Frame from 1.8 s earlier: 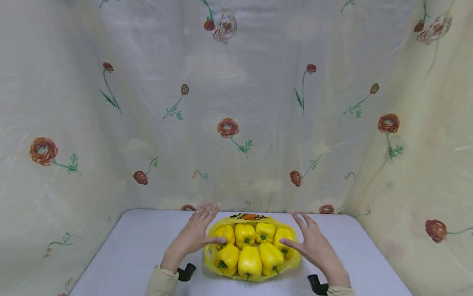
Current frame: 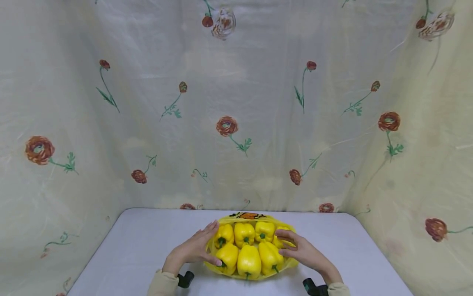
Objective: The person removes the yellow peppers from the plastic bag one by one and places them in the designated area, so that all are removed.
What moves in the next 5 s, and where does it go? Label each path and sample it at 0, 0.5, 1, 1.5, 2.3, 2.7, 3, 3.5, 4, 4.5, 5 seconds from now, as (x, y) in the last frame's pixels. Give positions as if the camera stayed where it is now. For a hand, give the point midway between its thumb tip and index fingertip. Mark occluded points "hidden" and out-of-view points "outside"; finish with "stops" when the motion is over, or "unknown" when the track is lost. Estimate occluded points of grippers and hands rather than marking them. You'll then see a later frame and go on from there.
right hand: (279, 234) (276, 239) (275, 241) (273, 243) stops

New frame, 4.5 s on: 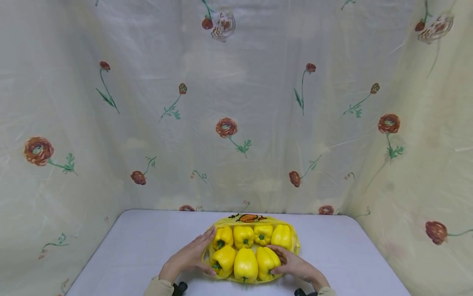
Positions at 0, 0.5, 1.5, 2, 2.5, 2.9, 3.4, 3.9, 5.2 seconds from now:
yellow bell pepper: (268, 262) (269, 263) (274, 257) (283, 247) (297, 239) (308, 236) (319, 236) (321, 240) (317, 251)
right hand: (270, 250) (271, 249) (276, 243) (285, 234) (300, 228) (310, 225) (321, 225) (323, 229) (319, 239)

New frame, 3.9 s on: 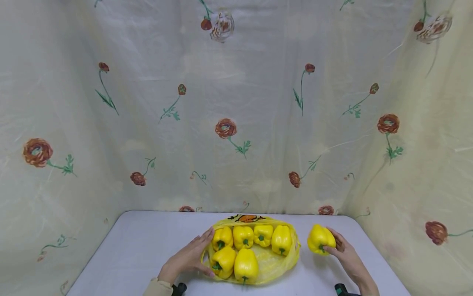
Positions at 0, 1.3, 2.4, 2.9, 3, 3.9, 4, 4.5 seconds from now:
yellow bell pepper: (321, 240) (317, 251) stops
right hand: (323, 229) (319, 239) (319, 240) (320, 239) (321, 238) (326, 232) (327, 230) (323, 223)

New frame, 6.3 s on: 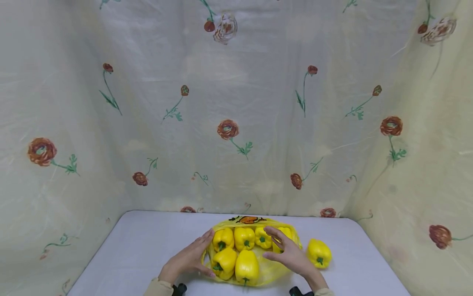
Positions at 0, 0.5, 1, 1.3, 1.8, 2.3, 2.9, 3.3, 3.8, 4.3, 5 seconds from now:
yellow bell pepper: (247, 267) (247, 267) (247, 267) (247, 266) (248, 265) (253, 260) (273, 245) (291, 238) (317, 234) (338, 239) (349, 253)
right hand: (267, 232) (260, 238) (252, 249) (251, 253) (252, 252) (256, 247) (275, 232) (291, 226) (317, 222) (336, 227) (347, 240)

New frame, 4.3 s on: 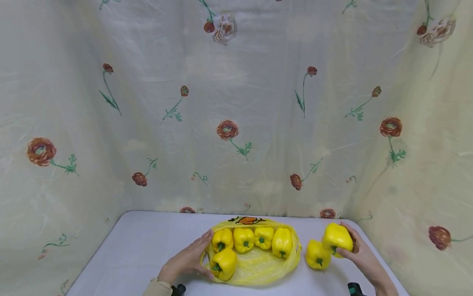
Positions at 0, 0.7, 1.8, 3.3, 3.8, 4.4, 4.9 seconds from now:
yellow bell pepper: (337, 240) (348, 254) (345, 263) stops
right hand: (336, 227) (347, 241) (346, 251) (347, 244) (352, 234) (332, 224) (309, 222)

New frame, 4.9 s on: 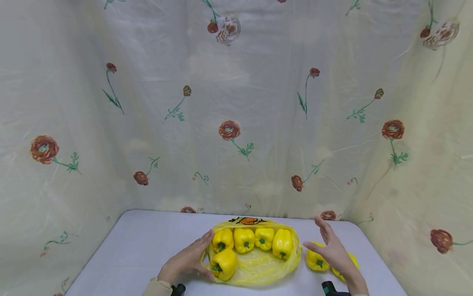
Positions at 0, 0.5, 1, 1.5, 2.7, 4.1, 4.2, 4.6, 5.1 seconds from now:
yellow bell pepper: (224, 265) (224, 265) (224, 265) (224, 265) (224, 264) (226, 264) (227, 264) (229, 262) (233, 257)
right hand: (310, 223) (284, 226) (275, 229) (258, 237) (232, 248) (233, 253) (233, 253) (235, 252) (239, 248)

